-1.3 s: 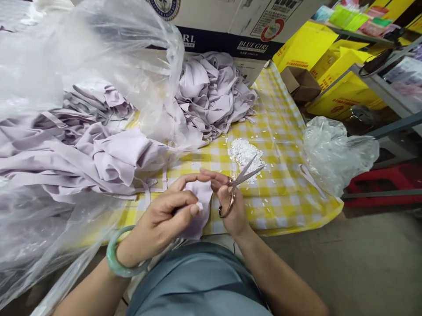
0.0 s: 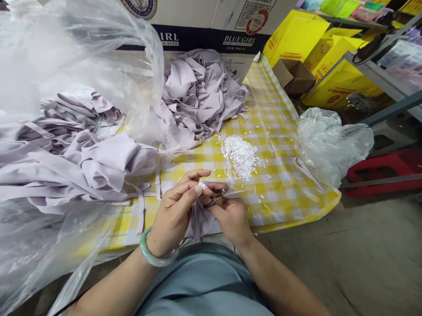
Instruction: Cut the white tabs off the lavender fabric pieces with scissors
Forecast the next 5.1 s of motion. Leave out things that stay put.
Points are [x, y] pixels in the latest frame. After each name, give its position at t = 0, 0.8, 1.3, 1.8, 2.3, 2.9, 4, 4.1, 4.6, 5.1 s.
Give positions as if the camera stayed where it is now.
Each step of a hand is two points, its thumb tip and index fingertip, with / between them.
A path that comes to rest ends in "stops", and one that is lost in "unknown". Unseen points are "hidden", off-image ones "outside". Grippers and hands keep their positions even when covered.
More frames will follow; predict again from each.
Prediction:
metal scissors: [223, 196] [228, 176] [224, 175] [226, 176] [231, 187] [226, 205] [225, 204] [226, 205] [244, 207] [220, 198]
lavender fabric piece with strap: [200, 211] [187, 192] [199, 208] [200, 208] [205, 213] [210, 207] [210, 204] [211, 204] [201, 194] [198, 197]
left hand: [204, 186]/[212, 196] [223, 206]/[229, 217] [215, 198]/[220, 212] [217, 192]/[224, 207] [209, 185]/[218, 195] [211, 187]/[215, 203] [216, 193]/[220, 205] [218, 193]/[221, 206] [237, 191]/[236, 206] [194, 214]/[196, 189]
right hand: [200, 197]/[201, 191] [220, 184]/[210, 182] [224, 182]/[216, 179] [222, 195]/[216, 184] [204, 200]/[211, 197] [213, 220]/[235, 215] [217, 215]/[235, 219] [219, 214]/[237, 220] [234, 207]/[250, 220] [216, 208]/[223, 196]

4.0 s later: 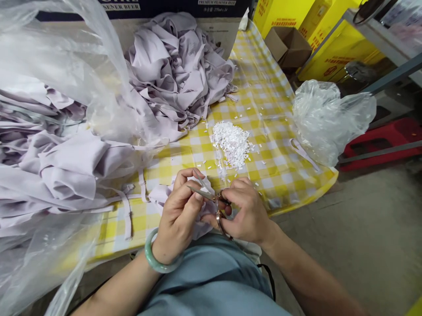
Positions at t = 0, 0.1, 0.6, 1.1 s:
metal scissors: [215, 199] [216, 200] [237, 199] [212, 192]
lavender fabric piece with strap: [194, 204] [196, 203] [184, 193] [187, 192]
left hand: [201, 190]/[207, 203] [203, 190]/[208, 204] [226, 185]/[226, 202] [184, 211]/[184, 185]
right hand: [207, 212]/[227, 214] [209, 210]/[230, 215] [226, 200]/[245, 212] [208, 203]/[215, 189]

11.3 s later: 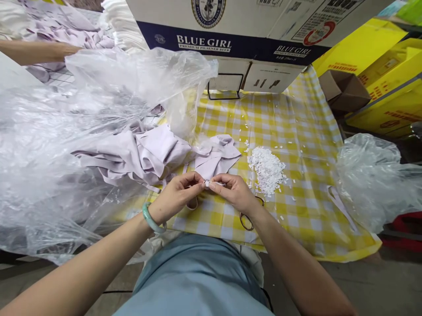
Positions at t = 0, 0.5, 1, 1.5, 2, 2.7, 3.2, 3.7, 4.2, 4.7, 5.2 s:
lavender fabric piece with strap: [215, 158] [216, 157] [216, 158] [216, 159] [215, 159] [211, 167] [217, 159] [216, 150] [208, 146] [206, 154] [209, 149]
left hand: [210, 183]/[202, 188] [203, 180]/[198, 186] [203, 176]/[198, 182] [208, 182]/[206, 182] [209, 192]/[207, 195] [159, 191]/[164, 185] [214, 185]/[215, 183] [188, 194]/[191, 202] [174, 177]/[176, 164] [163, 208]/[175, 202] [186, 168]/[193, 166]
right hand: [208, 185]/[206, 188] [209, 187]/[209, 192] [210, 188]/[212, 193] [208, 195]/[211, 200] [211, 193]/[213, 197] [214, 223]/[213, 224] [206, 243]/[204, 236] [230, 113]/[223, 113] [233, 114]/[225, 102] [215, 164]/[209, 158] [211, 165]/[207, 163]

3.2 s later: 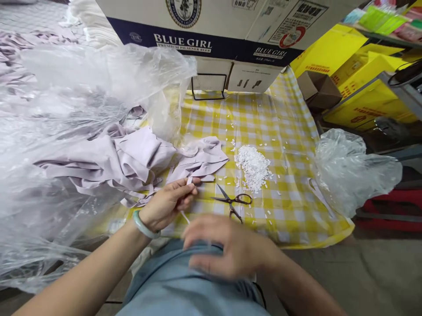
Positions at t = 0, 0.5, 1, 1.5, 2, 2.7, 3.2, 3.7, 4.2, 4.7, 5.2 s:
metal scissors: [231, 202] [231, 202] [231, 202] [231, 202] [231, 202] [231, 202] [231, 202] [233, 203] [236, 184] [213, 187] [224, 210]
lavender fabric piece with strap: [201, 161] [201, 151] [196, 148] [194, 156] [197, 150] [182, 160] [186, 158] [191, 165] [183, 167] [178, 170] [182, 176]
left hand: [200, 186]/[202, 185] [173, 198]/[178, 205] [157, 182]/[160, 168] [144, 215]/[158, 208] [170, 171]/[178, 169] [160, 183]/[163, 190] [151, 161]/[163, 172] [178, 195]/[190, 196] [165, 204]/[185, 205] [168, 214]/[189, 215] [201, 234]/[218, 251]
right hand: [192, 247]/[190, 239] [213, 113]/[206, 113] [216, 114]/[208, 102] [202, 165]/[196, 159] [198, 166]/[194, 165] [186, 159]/[184, 160] [163, 173]/[162, 166] [248, 205]/[240, 203] [236, 192]/[235, 184] [223, 202]/[214, 195] [202, 218]/[214, 203]

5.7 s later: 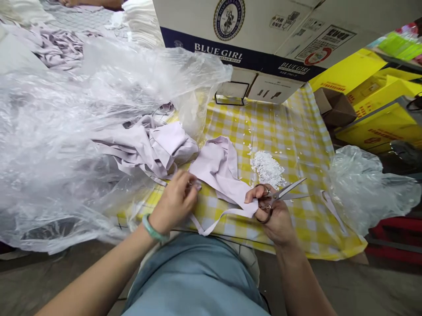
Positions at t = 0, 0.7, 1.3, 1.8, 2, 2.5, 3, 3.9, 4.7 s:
metal scissors: [274, 197] [209, 170] [231, 167] [225, 174] [226, 176] [223, 191] [242, 199] [246, 207] [261, 200]
lavender fabric piece with strap: [221, 174] [217, 169] [218, 167] [219, 165] [220, 166] [221, 174] [230, 177] [238, 177] [234, 178]
left hand: [201, 186]/[201, 187] [203, 184]/[200, 186] [203, 180]/[205, 190] [207, 183]/[208, 196] [208, 183]/[207, 196] [212, 178]/[219, 191] [231, 189]/[231, 203] [240, 198]/[245, 209] [234, 190]/[239, 205]
right hand: [245, 206]/[255, 196] [208, 180]/[209, 169] [219, 175]/[225, 165] [208, 182]/[221, 173] [208, 185]/[222, 176] [201, 199]/[213, 191] [225, 216]/[240, 207] [233, 222]/[254, 222] [240, 211]/[249, 199]

